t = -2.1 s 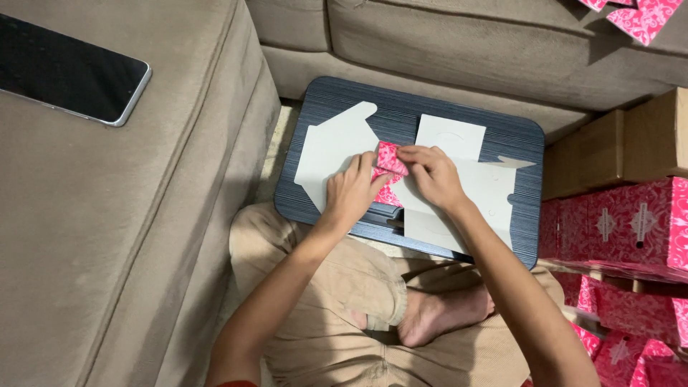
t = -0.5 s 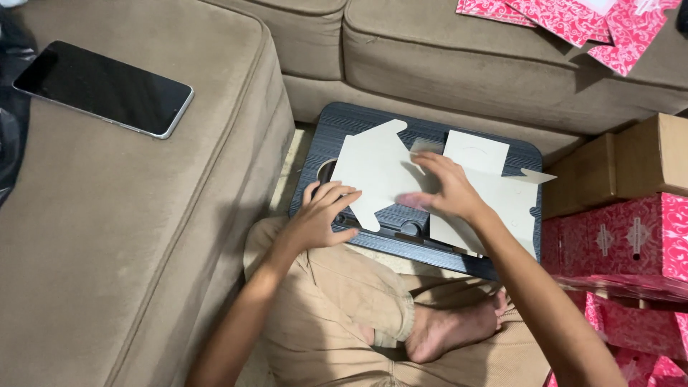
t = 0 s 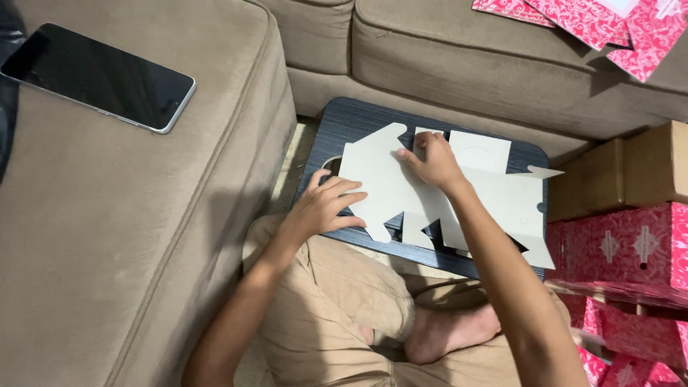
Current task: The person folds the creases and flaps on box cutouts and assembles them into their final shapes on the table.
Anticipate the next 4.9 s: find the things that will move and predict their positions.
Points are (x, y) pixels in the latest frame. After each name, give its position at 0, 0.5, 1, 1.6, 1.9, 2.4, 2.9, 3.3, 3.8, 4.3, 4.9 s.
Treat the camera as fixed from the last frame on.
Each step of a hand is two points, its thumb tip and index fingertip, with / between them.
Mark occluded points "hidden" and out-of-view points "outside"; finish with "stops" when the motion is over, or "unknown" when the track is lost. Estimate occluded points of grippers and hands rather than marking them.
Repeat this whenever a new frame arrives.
pink patterned box cutout: (435, 197) (437, 193) (434, 190) (445, 192) (448, 193) (452, 206) (420, 259) (431, 258) (423, 260) (423, 257) (421, 253)
left hand: (366, 228)/(366, 198) (373, 215)/(382, 202) (378, 201)/(379, 185) (378, 197)/(381, 182) (377, 192)/(374, 157) (376, 186)/(379, 158) (388, 166)/(397, 160) (415, 167)/(411, 153) (417, 170)/(419, 150) (420, 158)/(428, 154) (429, 179)/(434, 152)
right hand: (396, 159)/(415, 142) (397, 159)/(404, 143) (393, 157)/(396, 141) (395, 169)/(387, 162) (383, 185)/(377, 161) (375, 191)/(381, 167) (456, 190)/(460, 167) (468, 192)/(470, 183) (452, 164)/(451, 150) (451, 160)/(444, 156) (451, 171)/(450, 147)

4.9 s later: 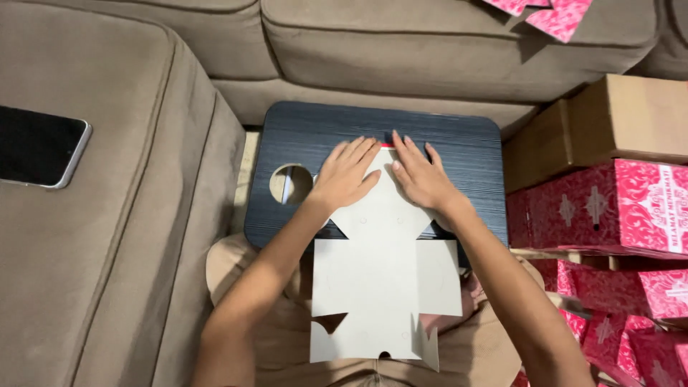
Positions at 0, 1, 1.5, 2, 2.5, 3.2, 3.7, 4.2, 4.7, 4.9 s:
pink patterned box cutout: (382, 249) (360, 200) (362, 192) (356, 191) (351, 193) (349, 198) (340, 195) (358, 214) (389, 219) (401, 225)
left hand: (378, 173)/(378, 145) (345, 235)/(350, 231) (386, 227)/(387, 223) (389, 229)/(389, 228) (391, 226)/(388, 225) (385, 231)/(393, 235) (388, 229)/(395, 227) (385, 157)/(397, 175) (395, 252)/(397, 236) (388, 260)/(382, 224)
right hand: (394, 162)/(392, 137) (413, 283)/(411, 274) (417, 233)/(421, 226) (416, 231)/(414, 224) (409, 226)/(404, 216) (405, 233)/(409, 228) (399, 237)/(411, 238) (387, 281)/(391, 276) (450, 269)/(446, 282) (433, 281)/(427, 292)

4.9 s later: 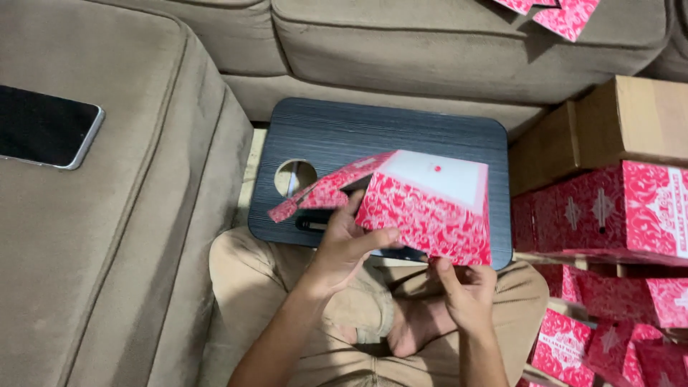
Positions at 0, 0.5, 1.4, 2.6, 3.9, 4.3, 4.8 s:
pink patterned box cutout: (411, 202) (385, 198) (407, 212) (414, 181) (442, 176) (409, 196) (411, 207)
left hand: (398, 232)/(392, 198) (377, 235)/(358, 189) (387, 263)/(421, 252) (372, 215)/(390, 200) (409, 139)/(433, 155) (441, 236)/(444, 248) (413, 253)/(419, 227)
right hand: (441, 260)/(434, 272) (486, 267)/(485, 252) (440, 249)/(438, 254) (422, 224)/(429, 220) (433, 247)/(463, 228) (518, 262)/(475, 215) (444, 252)/(478, 240)

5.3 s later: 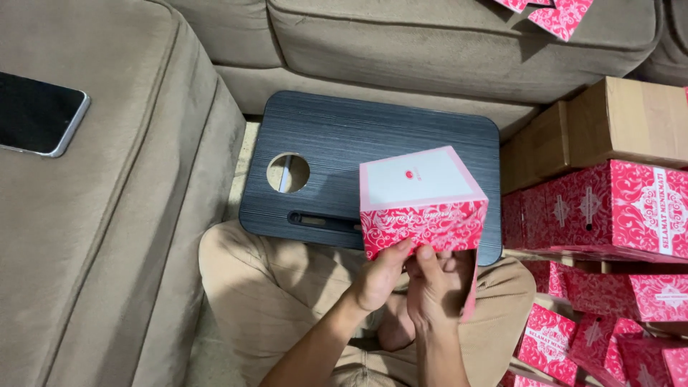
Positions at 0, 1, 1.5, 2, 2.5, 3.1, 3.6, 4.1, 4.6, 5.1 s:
pink patterned box cutout: (421, 204) (418, 193) (424, 182) (415, 189) (414, 186) (416, 189) (414, 186) (411, 190) (410, 194) (411, 188)
left hand: (409, 243)/(438, 237) (366, 200)/(375, 194) (388, 159)/(391, 132) (370, 168)/(381, 145) (369, 165)/(379, 144) (377, 168)/(383, 147) (374, 164)/(379, 145) (371, 185)/(380, 152) (361, 204)/(382, 183) (367, 202)/(373, 164)
right hand: (426, 249)/(444, 219) (470, 259)/(485, 255) (462, 187)/(474, 153) (442, 207)/(454, 164) (454, 189)/(459, 162) (447, 202)/(457, 164) (444, 203)/(457, 163) (440, 210)/(451, 170) (447, 217)/(444, 181) (443, 222)/(438, 191)

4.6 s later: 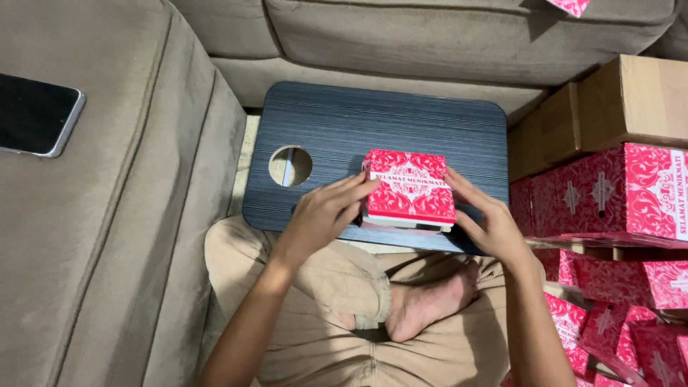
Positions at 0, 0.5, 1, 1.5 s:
left hand: (358, 202)/(379, 179) (365, 199)/(371, 159) (381, 189)/(380, 150) (385, 201)/(366, 137)

